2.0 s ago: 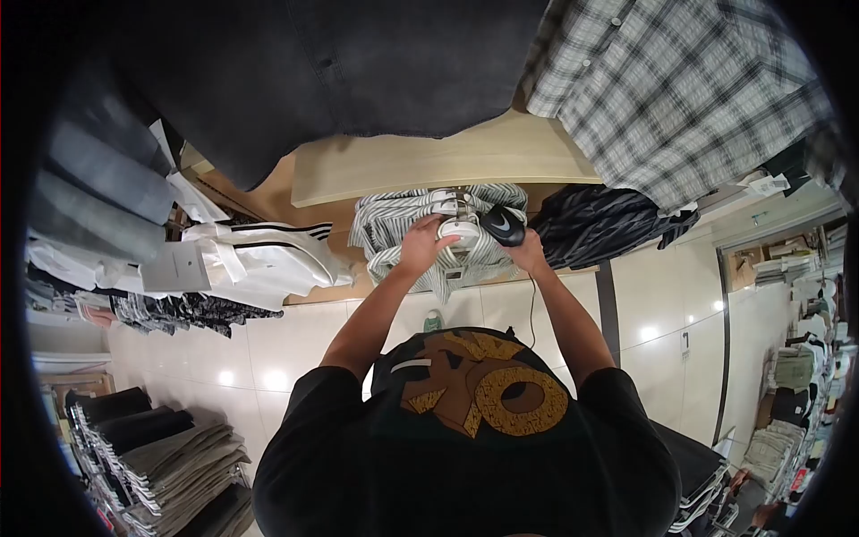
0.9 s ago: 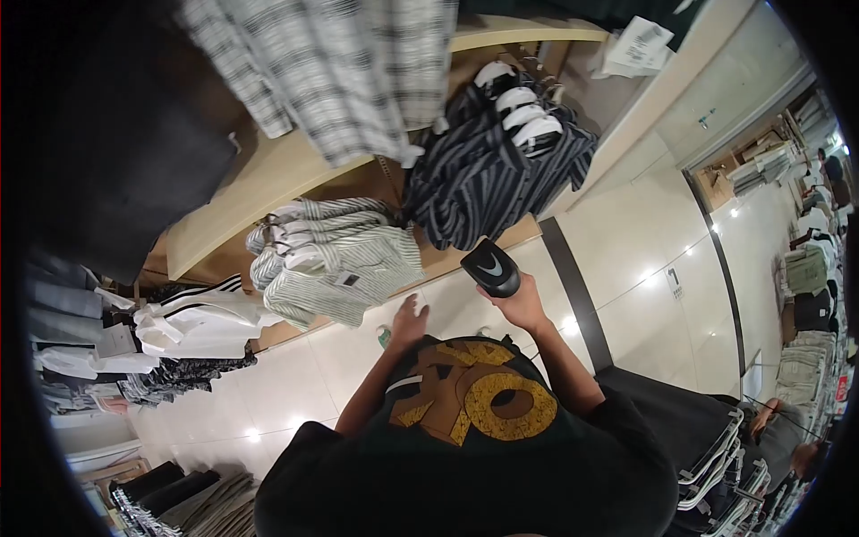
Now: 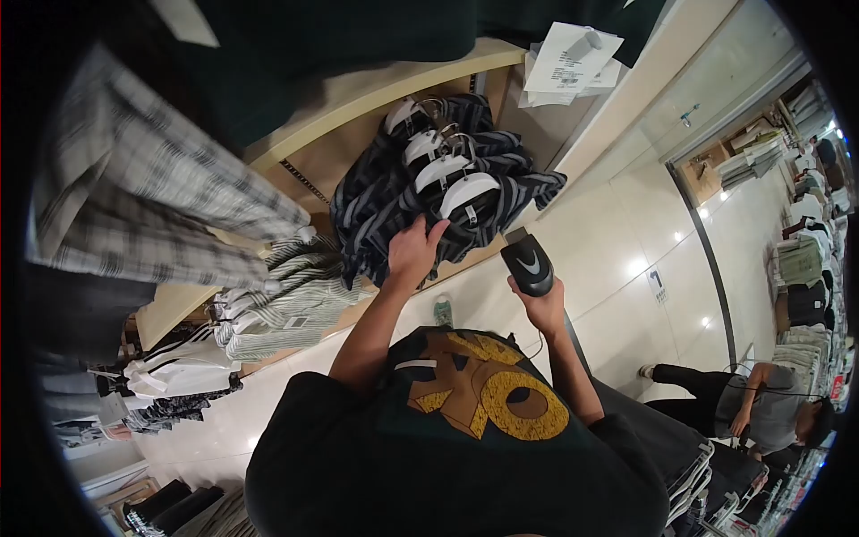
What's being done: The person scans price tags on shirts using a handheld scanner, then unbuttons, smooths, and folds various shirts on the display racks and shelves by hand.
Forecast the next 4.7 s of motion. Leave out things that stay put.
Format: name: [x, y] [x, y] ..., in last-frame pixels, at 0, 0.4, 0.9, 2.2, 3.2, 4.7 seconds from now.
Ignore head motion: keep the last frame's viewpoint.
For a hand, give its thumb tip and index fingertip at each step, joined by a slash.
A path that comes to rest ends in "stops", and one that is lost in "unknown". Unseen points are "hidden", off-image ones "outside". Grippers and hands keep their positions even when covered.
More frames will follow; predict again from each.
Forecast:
black handheld barcode scanner: [528, 264] [535, 242] [567, 315] [597, 264] [555, 286] [579, 283]
dark striped shirt on white hanger: [459, 226] [471, 247] [474, 215] [436, 225] [460, 256] [473, 261]
left hand: [445, 221]/[423, 225] [451, 229]/[435, 240] [458, 261]/[462, 263] [352, 354]/[355, 327] [466, 334]/[459, 315] [480, 377]/[461, 346]
right hand: [510, 280]/[522, 267] [519, 264]/[519, 247] [559, 333]/[541, 299] [561, 312]/[560, 270] [523, 329]/[517, 305] [534, 341]/[537, 308]

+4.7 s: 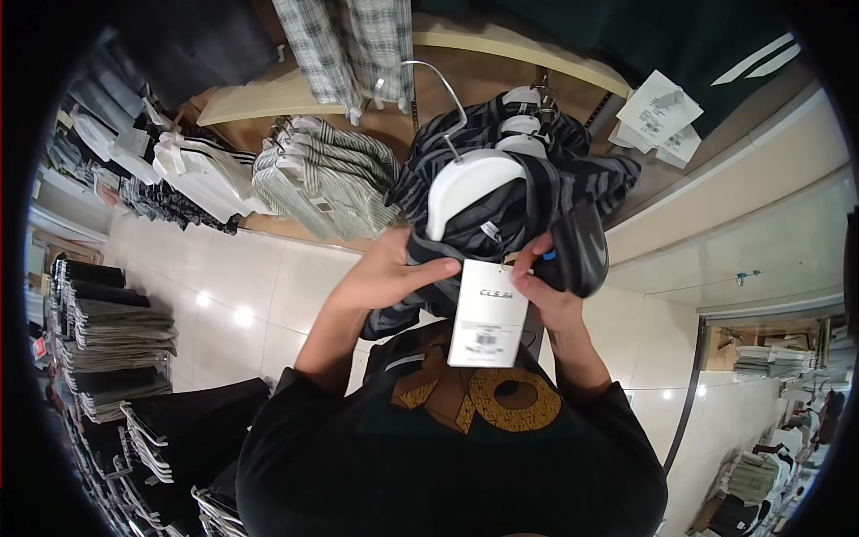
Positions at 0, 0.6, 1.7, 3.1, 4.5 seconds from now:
black handheld barcode scanner: [578, 250] [498, 294] [567, 286] [561, 183] hidden
dark striped shirt on white hanger: [499, 242] [481, 205] [495, 262] [500, 205] [497, 221]
left hand: [453, 269]/[455, 240] [446, 241]/[445, 230] [474, 285]/[462, 264] [479, 176]/[477, 154] [309, 314]/[305, 309]
right hand: [514, 278]/[534, 246] [482, 328]/[496, 305] [537, 304]/[552, 275] [540, 193]/[557, 181] unknown

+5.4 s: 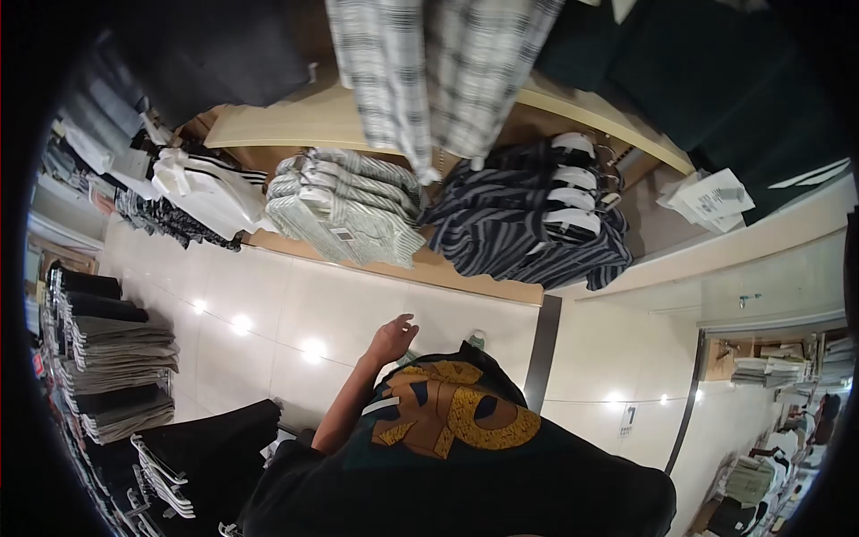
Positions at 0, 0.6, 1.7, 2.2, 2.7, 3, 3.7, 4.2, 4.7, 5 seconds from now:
dark striped shirt on white hanger: [530, 252] [548, 252] [623, 284] [625, 338] [603, 350] [601, 354] [626, 373] [630, 349] [637, 392] [617, 409]
left hand: [414, 328]/[410, 317] [539, 236]/[538, 213] [625, 298]/[595, 283] [631, 355]/[610, 343] [605, 354]/[576, 318] [607, 357]/[579, 324] [607, 389]/[597, 371] [655, 438]/[636, 376] [614, 410]/[587, 382] [598, 401]/[579, 372]

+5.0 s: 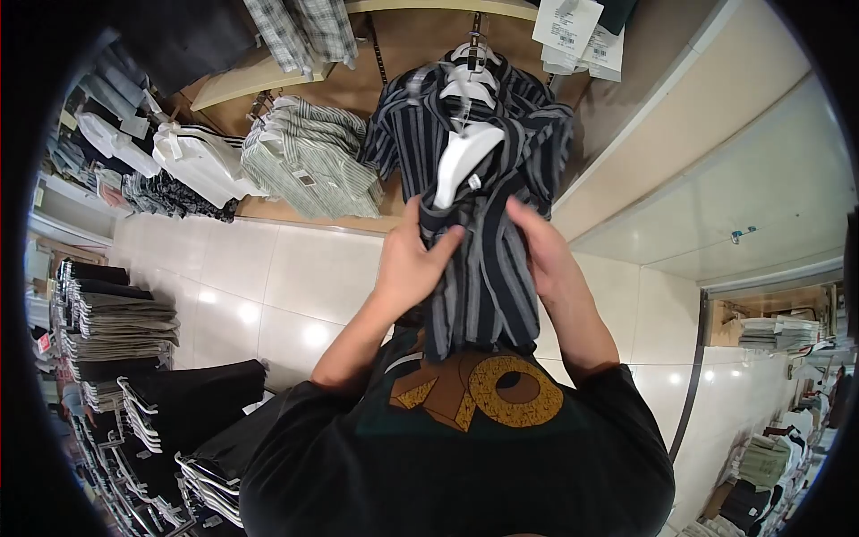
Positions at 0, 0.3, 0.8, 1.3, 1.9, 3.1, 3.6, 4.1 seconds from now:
dark striped shirt on white hanger: [483, 242] [493, 187] [513, 168] [480, 227] [417, 71] [342, 97] [330, 96] [330, 96]
grey and white plaid shirt: [302, 30] [302, 30] [302, 30] [302, 30] [302, 30] [302, 30] [302, 30] outside
left hand: [458, 232]/[431, 200] [422, 197]/[414, 175] [398, 175]/[392, 162] [453, 246]/[434, 229] [448, 111]/[430, 107] [376, 183]/[368, 151] [268, 205]/[266, 191] [237, 110]/[231, 83]
right hand: [506, 200]/[478, 205] [496, 246]/[489, 230] [565, 211]/[548, 210] [541, 231]/[553, 187] [504, 120]/[514, 114] [472, 172]/[488, 148] [292, 151]/[299, 124] [277, 36]/[285, 35]

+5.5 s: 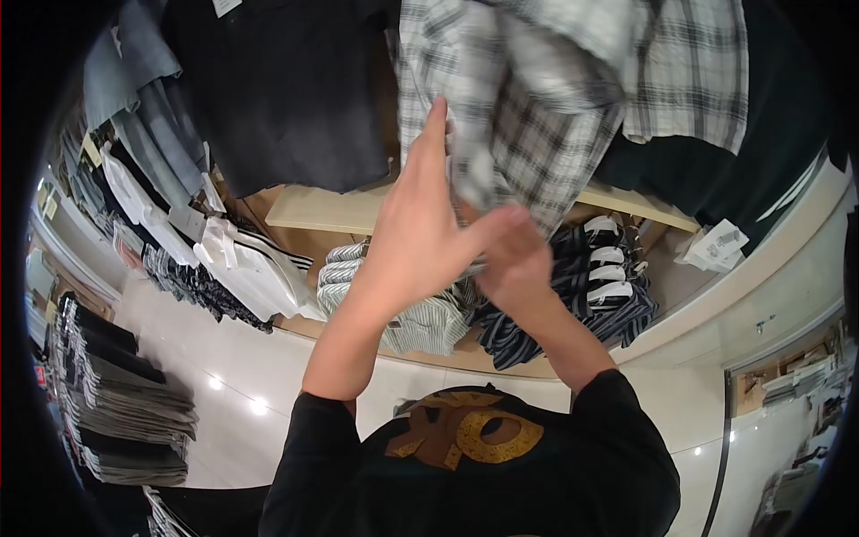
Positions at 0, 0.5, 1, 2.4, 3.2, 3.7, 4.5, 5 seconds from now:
grey and white plaid shirt: [523, 94] [420, 80] [373, 74] [569, 69] [537, 59] [522, 64] [523, 77] [516, 72]
left hand: [493, 184]/[460, 115] [230, 102]/[251, 99] [251, 111]/[268, 108] [486, 25]/[511, 30] outside outside [415, 123]/[432, 116] [387, 111]/[409, 107]
right hand: [482, 245]/[475, 216] [514, 182]/[552, 152] [390, 126]/[400, 121] [663, 119]/[666, 112] outside [598, 18]/[581, 14] [512, 147]/[521, 156] [429, 212]/[440, 200]

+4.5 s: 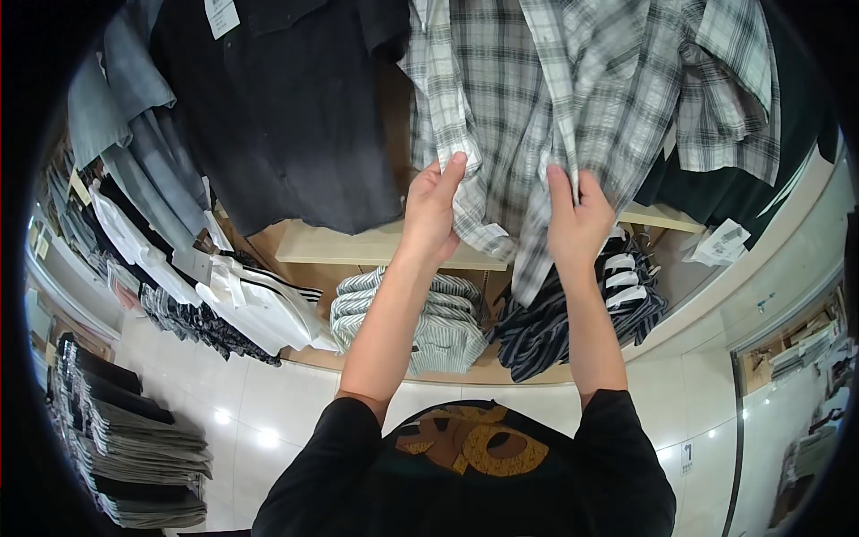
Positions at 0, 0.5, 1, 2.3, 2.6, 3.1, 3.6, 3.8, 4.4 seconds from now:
grey and white plaid shirt: [557, 107] [554, 105] [552, 117] [560, 140] [558, 141] [567, 147] [561, 135] [560, 135] [536, 101]
left hand: [459, 157]/[473, 149] [430, 145]/[448, 140] [430, 197]/[453, 209] [509, 262]/[484, 238] [482, 264]/[487, 276] [508, 272]/[500, 278] [495, 303]/[501, 293] [487, 298]/[492, 291] [340, 203]/[349, 203]
right hand: [550, 177]/[556, 184] [473, 246]/[484, 233] [472, 279]/[457, 264] [490, 284]/[491, 262] [522, 296]/[518, 262] [510, 280]/[515, 255] [527, 233]/[516, 252] [521, 252]/[518, 260] [504, 245]/[515, 224]

